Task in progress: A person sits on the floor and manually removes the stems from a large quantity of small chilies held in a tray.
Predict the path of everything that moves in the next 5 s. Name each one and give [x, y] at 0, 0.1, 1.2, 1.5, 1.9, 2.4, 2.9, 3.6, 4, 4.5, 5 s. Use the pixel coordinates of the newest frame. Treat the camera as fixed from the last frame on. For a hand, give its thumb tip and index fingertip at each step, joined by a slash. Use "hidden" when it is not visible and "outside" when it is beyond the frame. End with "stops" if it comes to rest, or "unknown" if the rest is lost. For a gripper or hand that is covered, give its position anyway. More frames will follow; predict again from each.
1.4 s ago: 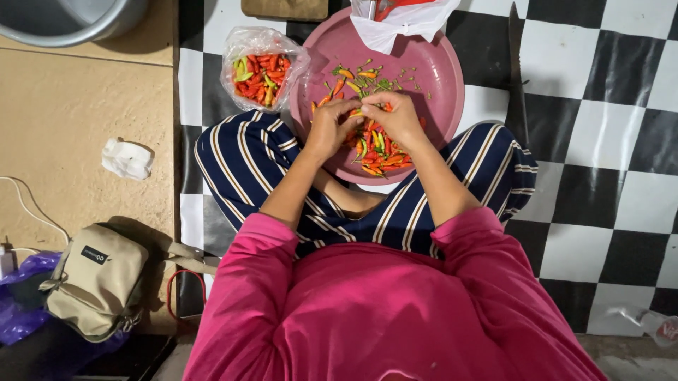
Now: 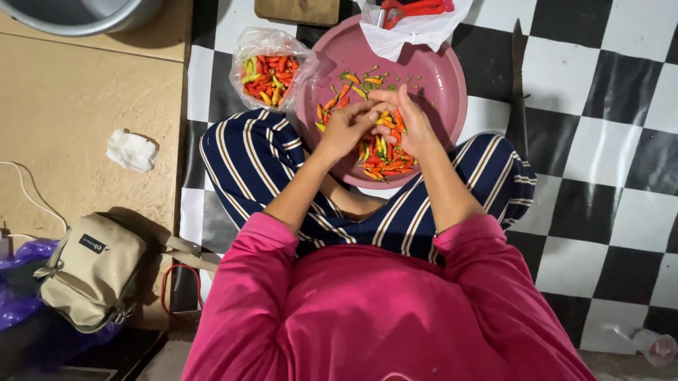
yellow-orange chili: [373, 80] [373, 80] [373, 80] [373, 80] [373, 80] [373, 80] [373, 80] [373, 80] [351, 59] [339, 82] hidden
left hand: [373, 116]/[372, 104] [375, 125]/[372, 106] [319, 89]/[322, 86] [327, 94]/[330, 88] [372, 128]/[376, 120] [355, 110]/[359, 105] [293, 70]/[292, 53] [335, 76]/[336, 77] [276, 58]/[276, 52] [349, 99]/[350, 80] [314, 68]/[315, 69]
right hand: [409, 83]/[372, 93] [409, 83]/[371, 92] [389, 95]/[389, 105] [423, 77]/[373, 91] [401, 85]/[369, 94] [399, 93]/[394, 102] [357, 91]/[358, 85] [343, 84]/[345, 81] [357, 71]/[359, 49] [355, 85]/[357, 81] [394, 69]/[398, 69]

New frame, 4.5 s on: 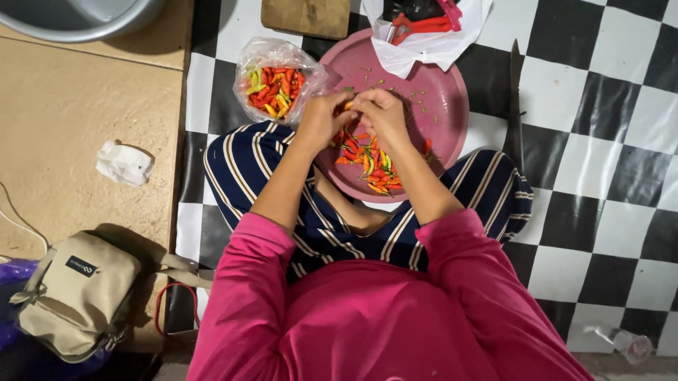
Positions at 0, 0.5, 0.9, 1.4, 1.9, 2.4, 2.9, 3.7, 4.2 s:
orange chili: hidden [380, 94] [376, 93] [353, 102] hidden hidden hidden hidden hidden
yellow chili: hidden [365, 107] [365, 107] [365, 107] [365, 107] [355, 106] [312, 86] hidden hidden
left hand: [353, 118]/[355, 99] [319, 86]/[320, 88] [318, 91]/[321, 79] [349, 106]/[352, 101] [292, 83]/[291, 73] [344, 104]/[346, 85] [307, 78]/[309, 80] [346, 113]/[347, 106] [334, 104]/[335, 99]
right hand: [358, 103]/[360, 99] [395, 88]/[399, 87] [383, 103]/[386, 98] [360, 99]/[356, 108] [382, 106]/[385, 98] [361, 114]/[364, 114] [361, 106]/[364, 101] [347, 115]/[346, 109] [379, 87]/[377, 101]

